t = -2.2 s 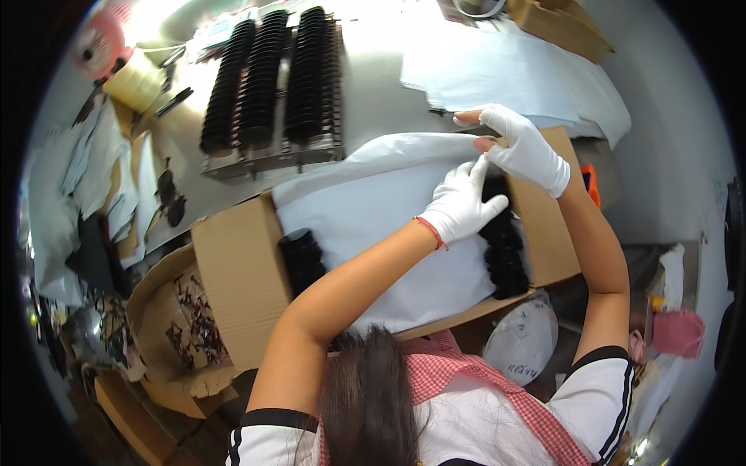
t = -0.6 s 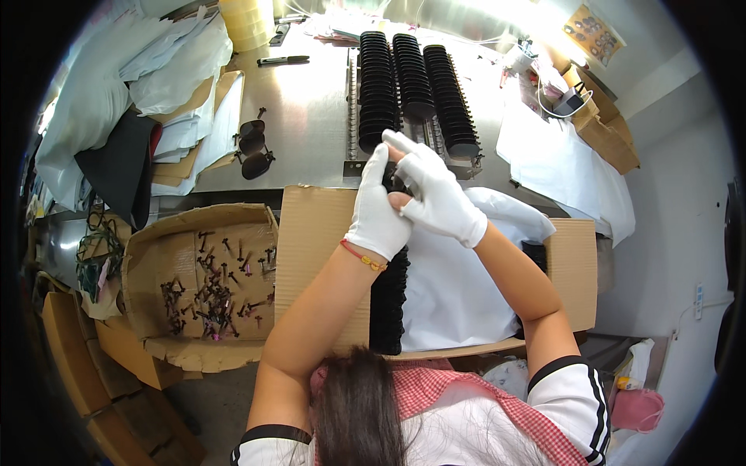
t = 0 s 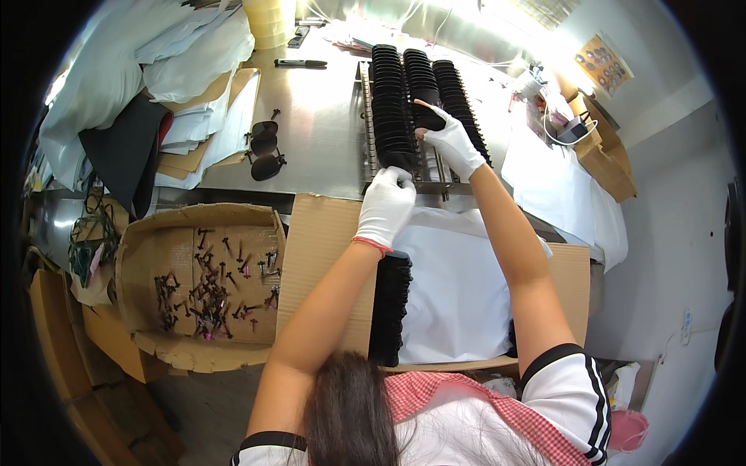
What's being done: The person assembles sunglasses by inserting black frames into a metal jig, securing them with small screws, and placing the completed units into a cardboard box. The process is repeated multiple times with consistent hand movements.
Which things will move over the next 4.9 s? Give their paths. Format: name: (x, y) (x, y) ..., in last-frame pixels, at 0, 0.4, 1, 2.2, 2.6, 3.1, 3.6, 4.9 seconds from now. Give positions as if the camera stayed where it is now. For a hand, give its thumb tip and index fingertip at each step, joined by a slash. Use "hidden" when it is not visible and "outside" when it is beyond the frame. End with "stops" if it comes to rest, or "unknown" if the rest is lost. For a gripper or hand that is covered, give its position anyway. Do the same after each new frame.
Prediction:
stack of dark lenses: (400, 178) (400, 181) (373, 177) (442, 187) (433, 182) (438, 168) (434, 183) (426, 165)
dark lens with clip: (428, 116) (412, 91) (414, 180) (300, 144) stops
left hand: (404, 181)/(405, 179) (406, 180)/(406, 177) (396, 171)/(390, 169) (454, 189)/(442, 183) (442, 184)/(435, 178) (422, 139)/(425, 137) (439, 189)/(433, 180) (411, 139)/(415, 135)
right hand: (417, 138)/(419, 113) (433, 116)/(429, 93) (399, 186)/(391, 168) (412, 104)/(405, 84) (414, 84)/(407, 76) (443, 143)/(433, 124) (409, 80)/(416, 62) (426, 70)/(428, 60)

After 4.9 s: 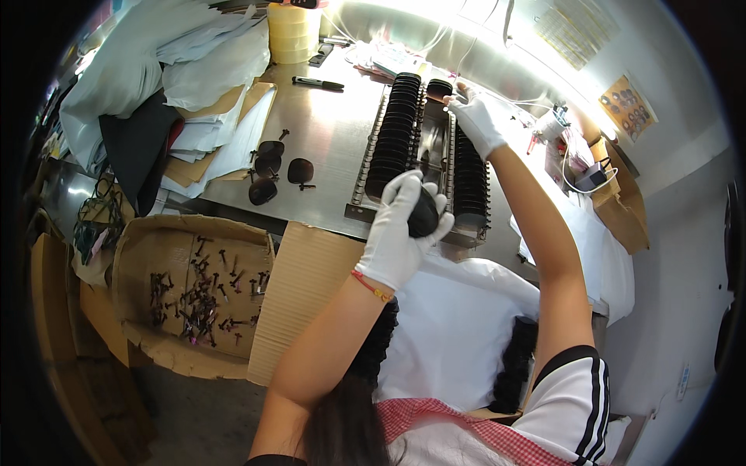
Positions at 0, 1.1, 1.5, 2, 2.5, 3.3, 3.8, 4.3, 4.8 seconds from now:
stack of dark lenses: (422, 212) (445, 249) (524, 296) (521, 315) stops
stack of dark lenses: (395, 132) (395, 132) (395, 132) (395, 132) (400, 142) (394, 132) (397, 131) (441, 207) (441, 195)
left hand: (411, 181)/(417, 176) (432, 231)/(444, 211) (505, 318)/(504, 284) (381, 197)/(370, 150) (410, 200)/(399, 201) (389, 168)/(375, 130) (396, 165)/(386, 145) (385, 136)/(373, 97) (388, 142)/(383, 131)
right hand: (442, 104)/(446, 93) (440, 261)/(451, 220) (530, 311)/(536, 285) (505, 319)/(522, 290) (423, 235)/(429, 216) (432, 225)/(442, 201) (426, 221)/(443, 190) (425, 219)/(439, 189) (428, 207)/(443, 176)

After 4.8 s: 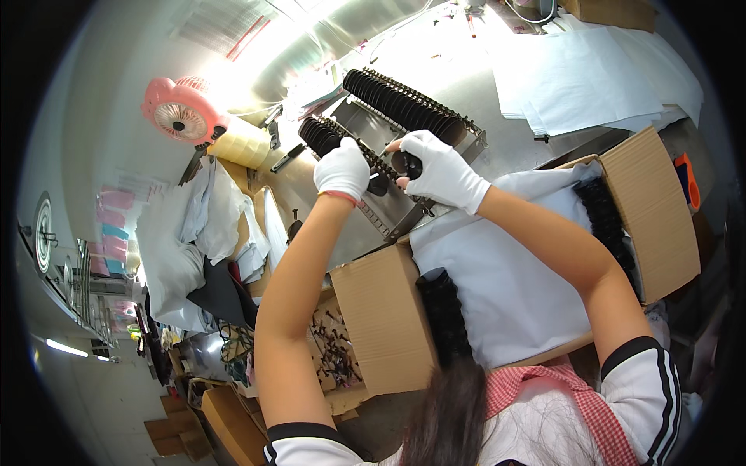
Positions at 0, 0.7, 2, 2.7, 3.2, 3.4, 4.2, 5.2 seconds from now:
stack of dark lenses: (407, 164) (396, 166) (404, 184) (401, 215) (424, 257) (433, 264) (430, 272) (430, 272)
left hand: (353, 156)/(343, 152) (340, 148)/(323, 144) (333, 127)/(309, 96) (396, 201)/(398, 194) (440, 268)/(441, 242) (442, 276)/(442, 257) (374, 246)/(369, 240) (306, 188)/(301, 178)
right hand: (406, 181)/(391, 151) (394, 180)/(375, 150) (407, 198)/(394, 184) (399, 244)/(393, 183) (456, 305)/(450, 228) (476, 240)/(458, 203) (386, 189)/(389, 170) (397, 210)/(399, 204)

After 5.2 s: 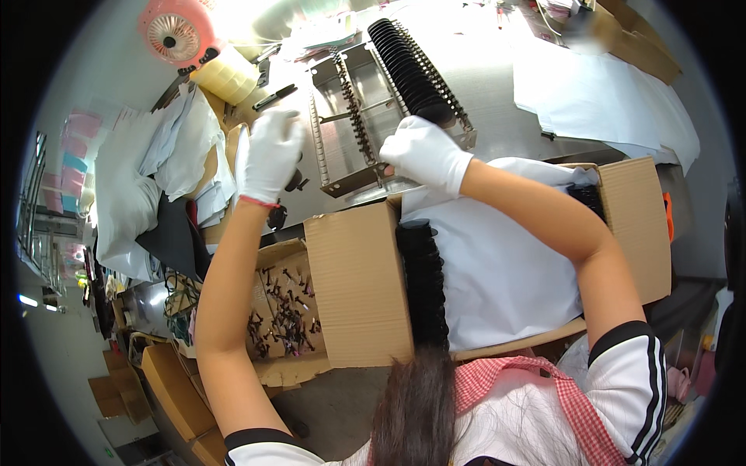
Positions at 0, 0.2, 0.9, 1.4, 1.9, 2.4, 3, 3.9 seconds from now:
stack of dark lenses: (408, 72) (408, 72) (469, 79) (512, 166) (492, 145) (524, 139) (473, 112) (477, 100)
left hand: (297, 124)/(295, 112) (427, 139)/(397, 99) (435, 129)/(428, 132) (420, 153)/(410, 150) (420, 93)/(385, 60) (399, 98)/(387, 86) (390, 81)/(371, 58) (399, 105)/(397, 109)
right hand: (391, 168)/(395, 162) (395, 167)/(396, 168) (383, 167)/(379, 164) (392, 192)/(413, 121) (421, 171)/(410, 148) (415, 157)/(418, 124) (398, 137)/(401, 113) (388, 138)/(398, 87)

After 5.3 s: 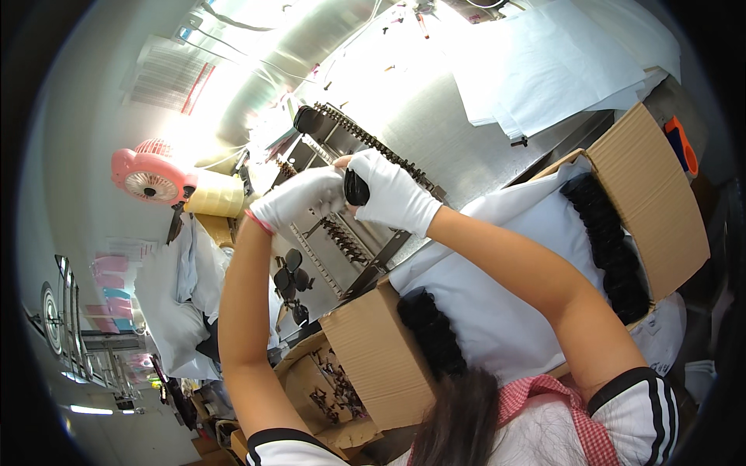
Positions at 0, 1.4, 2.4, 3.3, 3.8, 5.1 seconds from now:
metal lens rack: (346, 204) (346, 204) (346, 204) (240, 296) (263, 360) (314, 404)
stack of dark lenses: (356, 186) (396, 296) (416, 290) (412, 307) stops
left hand: (336, 189)/(340, 198) (422, 285)/(406, 242) (419, 275)/(411, 273) (259, 326)/(189, 367) (273, 384)/(220, 372) (304, 423)/(277, 400)
right hand: (352, 206)/(338, 165) (402, 319)/(373, 257) (424, 262)/(417, 256) (252, 275)/(306, 285) (344, 346)/(373, 338) (661, 33)/(654, 33)

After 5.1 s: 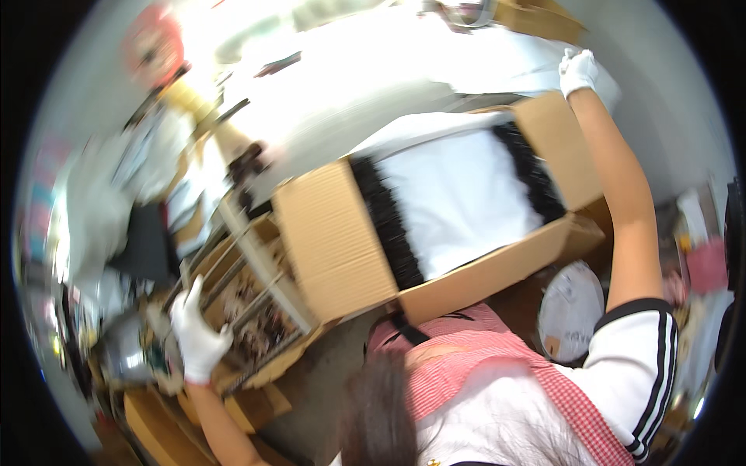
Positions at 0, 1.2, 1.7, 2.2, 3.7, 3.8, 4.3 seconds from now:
metal lens rack: (239, 297) (586, 295) outside (618, 420) hidden hidden hidden
metal rack loaded with lenses: hidden hidden outside outside (633, 362) (613, 331) (447, 48)
left hand: (220, 328)/(199, 280) (566, 283)/(626, 271) (460, 256)/(501, 244) (456, 253)/(491, 241) (499, 227)/(529, 192) (528, 155)/(553, 129) outside
right hand: (582, 50)/(576, 50) (568, 307)/(596, 290) outside (616, 423)/(621, 428) (659, 371)/(658, 358) (659, 327)/(658, 314) (491, 57)/(499, 25)

